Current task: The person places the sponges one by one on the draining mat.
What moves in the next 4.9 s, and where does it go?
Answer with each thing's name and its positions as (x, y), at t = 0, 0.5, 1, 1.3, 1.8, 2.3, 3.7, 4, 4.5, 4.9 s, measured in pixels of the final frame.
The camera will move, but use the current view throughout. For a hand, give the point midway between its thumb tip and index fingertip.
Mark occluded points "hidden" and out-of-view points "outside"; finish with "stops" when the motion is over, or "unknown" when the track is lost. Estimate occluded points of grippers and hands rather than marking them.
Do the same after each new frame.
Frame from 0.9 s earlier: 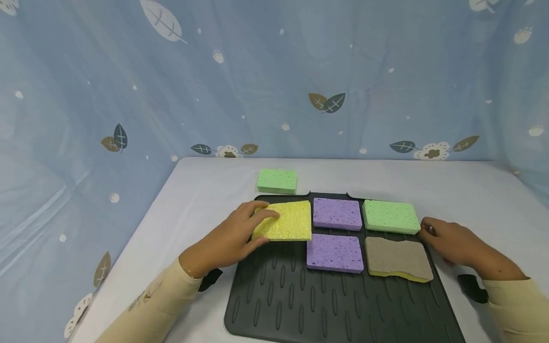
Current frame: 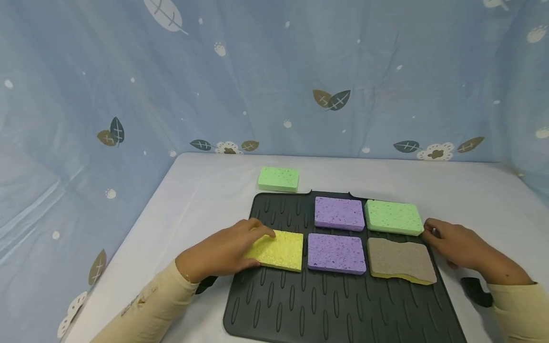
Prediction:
left hand: (265, 255) (265, 259) (266, 260) (266, 260) (274, 240) (279, 196) (278, 182) stops

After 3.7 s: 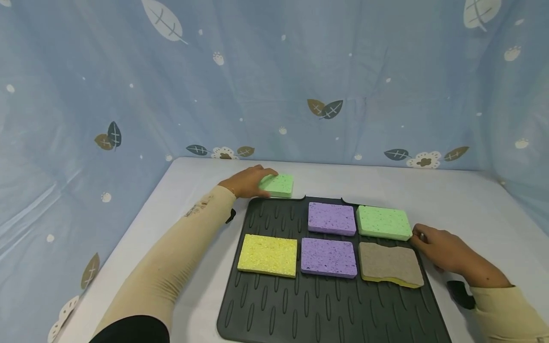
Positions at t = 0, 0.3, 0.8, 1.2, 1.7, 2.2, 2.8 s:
light green sponge: (274, 185) (275, 185) (274, 182) (272, 182) (271, 190) (279, 199) (281, 212)
left hand: (272, 186) (273, 186) (271, 182) (270, 184) (269, 192) (276, 203) (280, 214)

